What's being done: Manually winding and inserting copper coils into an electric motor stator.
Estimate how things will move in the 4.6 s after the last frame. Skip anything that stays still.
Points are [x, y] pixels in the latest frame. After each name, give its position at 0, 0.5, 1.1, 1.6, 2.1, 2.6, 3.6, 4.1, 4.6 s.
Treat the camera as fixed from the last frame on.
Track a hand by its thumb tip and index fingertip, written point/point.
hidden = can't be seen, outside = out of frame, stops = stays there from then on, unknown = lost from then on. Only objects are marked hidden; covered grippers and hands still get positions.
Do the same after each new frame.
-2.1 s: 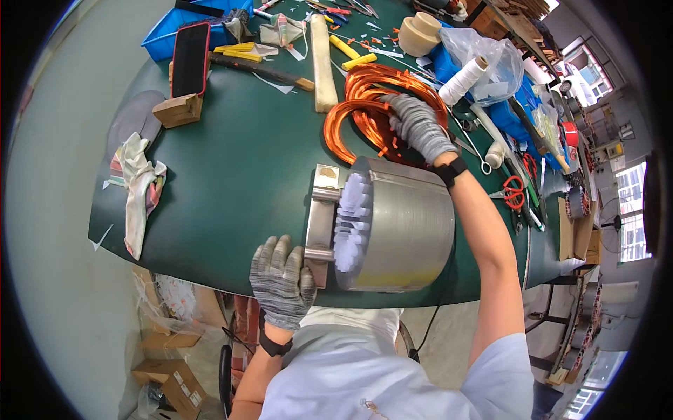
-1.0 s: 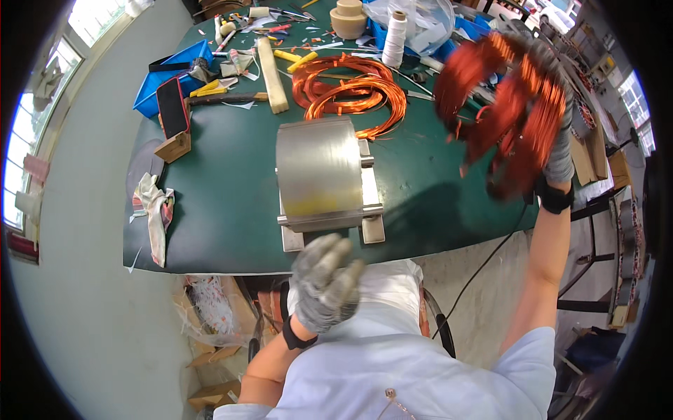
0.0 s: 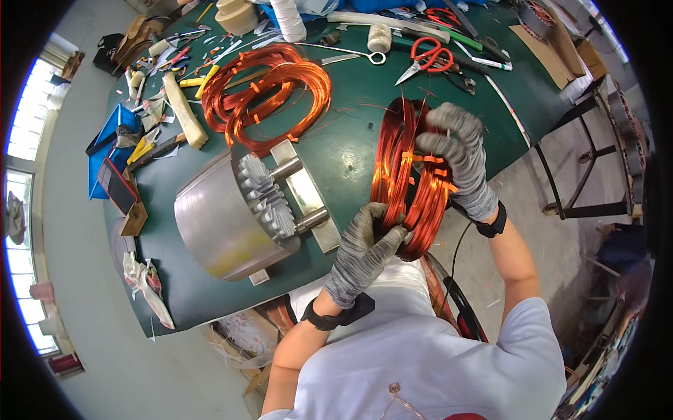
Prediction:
bundle of copper wire coils: [412, 176] [361, 127] [421, 224] [423, 201] [416, 219] [399, 194] [357, 194] [374, 201] [382, 206]
single copper wire coil: hidden [320, 114] [339, 115] [339, 115] [343, 122] [328, 103] [286, 105] hidden hidden
left hand: [399, 227]/[395, 219] [382, 239]/[353, 208] [425, 267]/[442, 244] [408, 260]/[411, 261] [395, 317]/[397, 306] [406, 273]/[408, 265] [359, 251]/[373, 254] [365, 265]/[375, 274] [382, 275]/[382, 275]
right hand: [433, 147]/[428, 130] [350, 68]/[310, 53] [402, 161]/[377, 152] [443, 170]/[437, 126] [398, 129]/[378, 105] [374, 93]/[350, 75] [327, 84]/[313, 75] [411, 119]/[394, 125] [422, 161]/[420, 153]

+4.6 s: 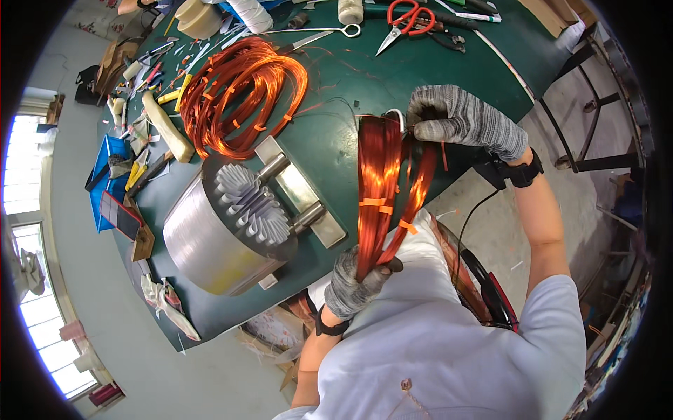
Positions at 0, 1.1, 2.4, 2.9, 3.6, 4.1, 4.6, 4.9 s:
bundle of copper wire coils: [381, 191] [418, 195] [384, 189] [385, 185] [307, 93] [440, 58] [386, 125] [334, 92]
single copper wire coil: [417, 194] [272, 105] [272, 105] [272, 105] hidden hidden hidden hidden
pile of copper wire coils: [243, 98] [243, 98] [243, 98] [243, 98] [243, 98] [243, 98] [227, 89] [219, 91]
left hand: [391, 265]/[392, 263] [434, 277]/[411, 271] [344, 231]/[358, 220] [344, 233]/[356, 217] [388, 243]/[382, 221] [178, 212]/[166, 185] [224, 139]/[220, 116] [213, 140]/[204, 117]
right hand: [416, 134]/[414, 125] [394, 87]/[394, 103] [393, 160]/[386, 145] [391, 158]/[386, 142] [297, 61]/[275, 54] outside [398, 78]/[348, 71] [326, 65]/[298, 48]

